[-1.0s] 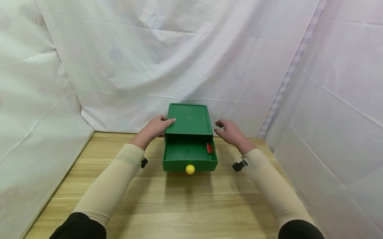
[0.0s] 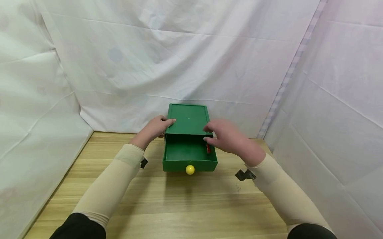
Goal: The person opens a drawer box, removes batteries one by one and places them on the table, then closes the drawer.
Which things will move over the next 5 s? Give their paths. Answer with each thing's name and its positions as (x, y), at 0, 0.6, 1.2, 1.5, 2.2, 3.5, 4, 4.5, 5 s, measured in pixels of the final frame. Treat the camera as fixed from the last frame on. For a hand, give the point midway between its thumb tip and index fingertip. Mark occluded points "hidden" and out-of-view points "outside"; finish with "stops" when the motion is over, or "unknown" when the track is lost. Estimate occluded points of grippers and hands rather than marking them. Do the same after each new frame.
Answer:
right hand: (204, 137) (203, 153) stops

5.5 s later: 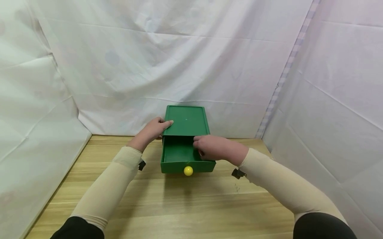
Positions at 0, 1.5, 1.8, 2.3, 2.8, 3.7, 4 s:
red battery: hidden (199, 142) (201, 140) (203, 138) (207, 135) (214, 130) (215, 130)
right hand: (200, 155) (198, 145) (199, 143) (202, 140) (207, 137) (214, 131) (215, 130)

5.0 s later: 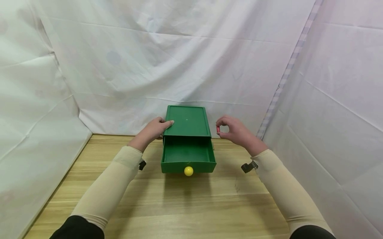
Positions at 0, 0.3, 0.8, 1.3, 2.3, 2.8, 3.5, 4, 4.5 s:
red battery: (218, 129) (218, 131) (220, 132) (220, 134) (219, 137) (218, 138) (217, 141) (217, 142) (216, 144)
right hand: (217, 131) (217, 131) (219, 133) (219, 134) (217, 137) (217, 138) (216, 141) (216, 142) (216, 144)

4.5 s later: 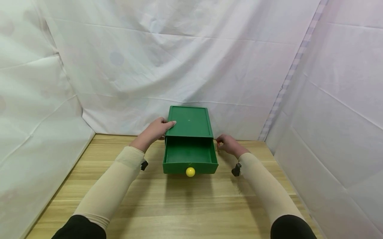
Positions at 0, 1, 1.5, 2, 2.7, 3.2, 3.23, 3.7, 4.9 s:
right hand: (218, 145) (217, 147) (216, 148) (217, 149) (216, 148) (219, 145) (219, 144) (218, 137) (192, 172)

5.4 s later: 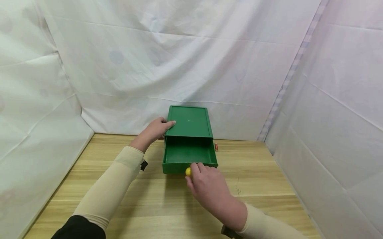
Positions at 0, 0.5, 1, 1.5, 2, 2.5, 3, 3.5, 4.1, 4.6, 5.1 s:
green drawer with yellow knob: (190, 165) (190, 165) (189, 165) (189, 164) (188, 163) (189, 160) (189, 159) (189, 157) (189, 154) (189, 151) (189, 148)
right hand: (190, 177) (189, 176) (190, 176) (188, 175) (187, 173) (187, 170) (187, 168) (187, 166) (187, 164) (187, 160) (187, 156)

